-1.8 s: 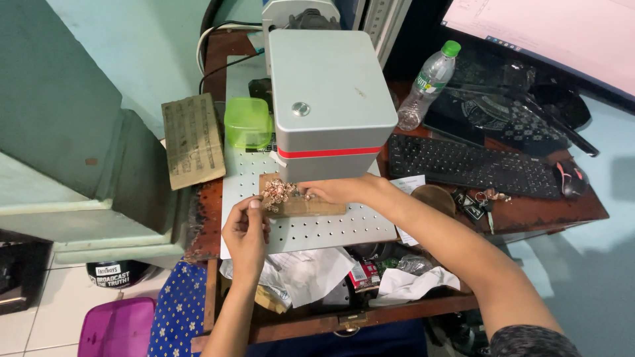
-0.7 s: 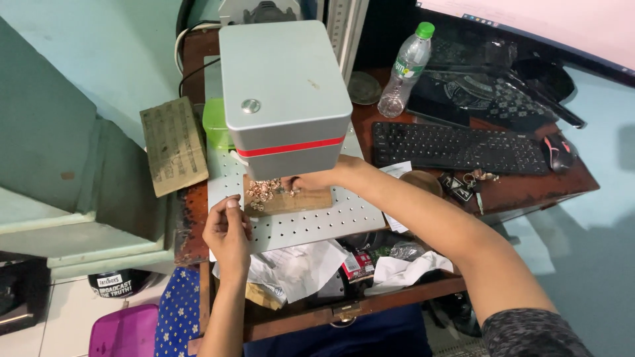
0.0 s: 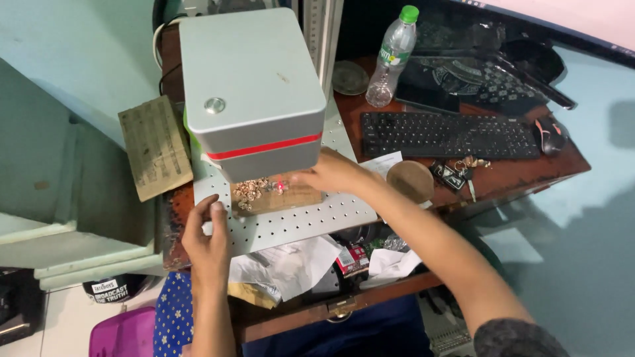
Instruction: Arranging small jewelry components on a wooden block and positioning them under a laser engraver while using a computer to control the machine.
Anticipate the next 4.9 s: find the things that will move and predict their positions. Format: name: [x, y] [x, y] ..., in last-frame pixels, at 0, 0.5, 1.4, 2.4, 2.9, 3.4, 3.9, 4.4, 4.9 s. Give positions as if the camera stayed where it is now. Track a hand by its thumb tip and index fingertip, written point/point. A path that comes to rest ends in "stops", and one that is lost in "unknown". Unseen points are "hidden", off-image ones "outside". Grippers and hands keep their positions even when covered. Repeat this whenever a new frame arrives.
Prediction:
small rose-gold jewelry piece: [281, 185] [281, 185] [281, 185] [281, 185] [281, 185] [281, 185] [281, 185] [280, 184] [297, 224]
left hand: [218, 206]/[212, 197] [253, 222]/[228, 203] [251, 223]/[229, 201] [252, 228]/[228, 207] [253, 228]/[228, 207] [252, 228]/[228, 208] [253, 227]/[227, 206] [249, 230]/[223, 208] [244, 238]/[237, 224]
right hand: [288, 185]/[285, 166] [312, 208]/[317, 182] [311, 202]/[315, 175] [312, 200]/[314, 173] [312, 200]/[314, 173] [312, 200]/[314, 173] [312, 202]/[315, 172] [290, 186]/[281, 184] [287, 194]/[281, 195]

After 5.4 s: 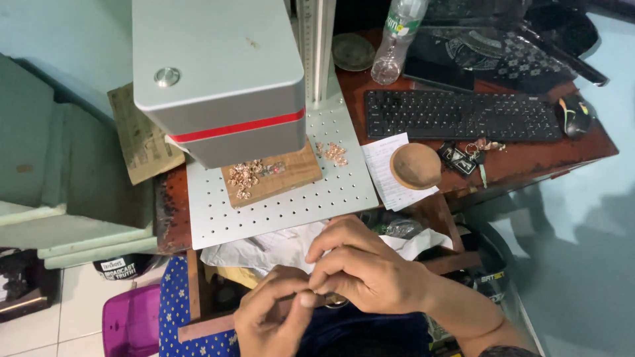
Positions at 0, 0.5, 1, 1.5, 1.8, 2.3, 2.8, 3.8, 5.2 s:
small rose-gold jewelry piece: [319, 294] [324, 310] [324, 320] [330, 173] [328, 156] hidden hidden hidden hidden
small rose-gold jewelry piece: hidden hidden hidden hidden hidden hidden [255, 179] [280, 167] [282, 179]
left hand: [312, 292]/[314, 285] [319, 311]/[325, 303] [320, 325]/[324, 312] [248, 216]/[244, 210] [249, 202]/[237, 186] [253, 204]/[248, 196] [253, 181]/[252, 177] [283, 175]/[280, 165] [283, 183]/[282, 182]
right hand: [317, 286]/[312, 280] [326, 301]/[320, 301] [326, 307]/[318, 311] [336, 174]/[329, 174] [334, 157]/[331, 154] [289, 186]/[282, 181] [270, 193]/[265, 183] [283, 169]/[285, 165] [285, 179]/[282, 176]

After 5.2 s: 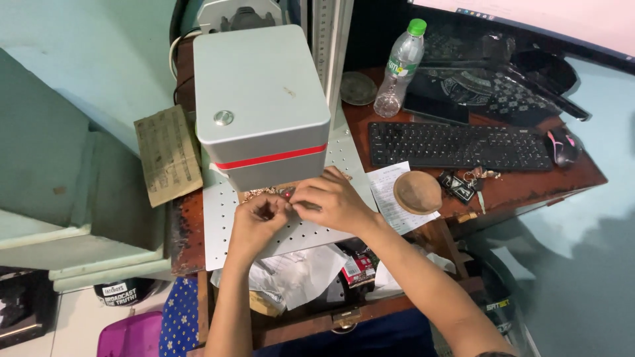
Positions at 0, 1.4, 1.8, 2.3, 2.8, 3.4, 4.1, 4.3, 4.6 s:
small rose-gold jewelry piece: [290, 203] [273, 195] [275, 194] [287, 194] stops
left hand: [291, 207]/[290, 206] [232, 185]/[239, 188] [232, 184]/[240, 186] [241, 191]/[231, 180] [269, 228]/[237, 196] stops
right hand: [294, 203]/[290, 200] [299, 176]/[275, 167] [292, 185]/[274, 164] [289, 184]/[285, 156] [320, 217]/[321, 170] [325, 213]/[325, 176] stops

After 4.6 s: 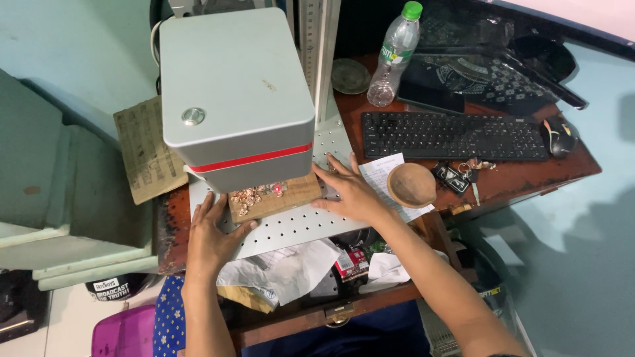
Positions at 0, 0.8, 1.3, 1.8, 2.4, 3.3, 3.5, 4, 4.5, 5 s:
wooden block: [275, 195] [276, 193] [280, 198] [284, 188] [288, 185] [277, 191] stops
small rose-gold jewelry piece: [277, 188] [277, 188] [277, 188] [268, 189] [279, 188] [320, 174] [328, 172] hidden hidden hidden
left hand: [258, 226]/[224, 195] [259, 225]/[223, 193] [256, 230]/[235, 196] [268, 215]/[249, 168] [259, 224]/[232, 172] [236, 218]/[218, 194] [232, 213]/[218, 189] [251, 214]/[240, 206] [238, 200]/[235, 198] [244, 189]/[237, 191]
right hand: [316, 208]/[315, 166] [315, 208]/[315, 166] [306, 201]/[303, 174] [279, 213]/[273, 203] [284, 208]/[284, 207] [326, 165]/[330, 165] [331, 170]/[330, 167] [311, 183]/[311, 179] [301, 195]/[301, 192] [301, 195]/[301, 193]

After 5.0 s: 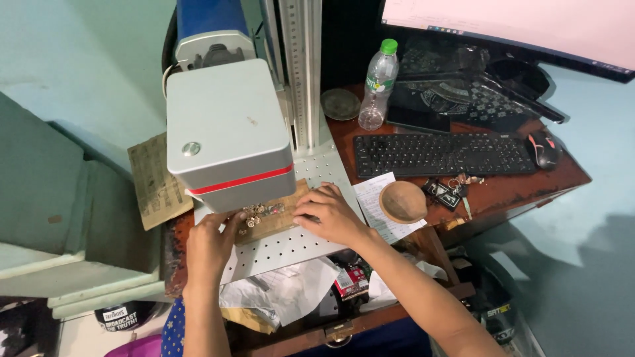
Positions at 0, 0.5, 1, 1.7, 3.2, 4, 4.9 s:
small rose-gold jewelry piece: [250, 222] [278, 230] [280, 232] [272, 207] [274, 210] stops
left hand: [243, 214]/[236, 216] [277, 226]/[278, 216] [275, 231]/[269, 220] [274, 230]/[272, 224] [276, 227]/[273, 219] [262, 250]/[226, 210] [255, 246]/[224, 222]
right hand: [296, 218]/[296, 216] [288, 221]/[285, 219] [285, 229]/[283, 226] [276, 215]/[274, 213] [286, 210]/[285, 199] [297, 209]/[292, 181] [310, 227]/[307, 189]

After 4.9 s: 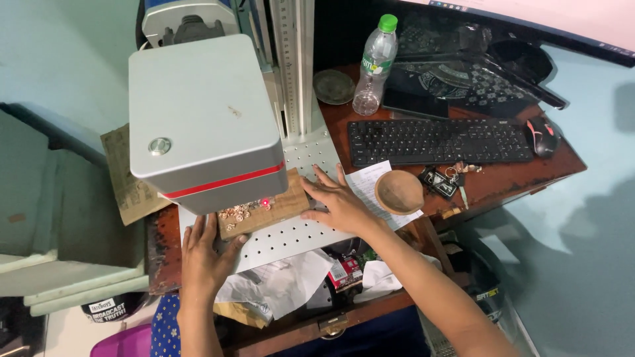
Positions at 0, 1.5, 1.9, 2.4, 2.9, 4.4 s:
wooden block: [264, 208] [265, 207] [264, 207] [264, 207] [258, 213] [249, 222]
small rose-gold jewelry piece: [265, 202] [265, 202] [265, 202] [265, 202] [265, 199] [304, 303]
left hand: [244, 239]/[211, 213] [245, 238]/[209, 212] [245, 238]/[209, 211] [246, 239]/[208, 210] [244, 242]/[196, 205] [312, 315]/[313, 299]
right hand: [302, 218]/[299, 178] [303, 217]/[299, 176] [303, 217]/[299, 176] [302, 220]/[300, 174] [265, 203]/[265, 207] [311, 303]/[307, 293]

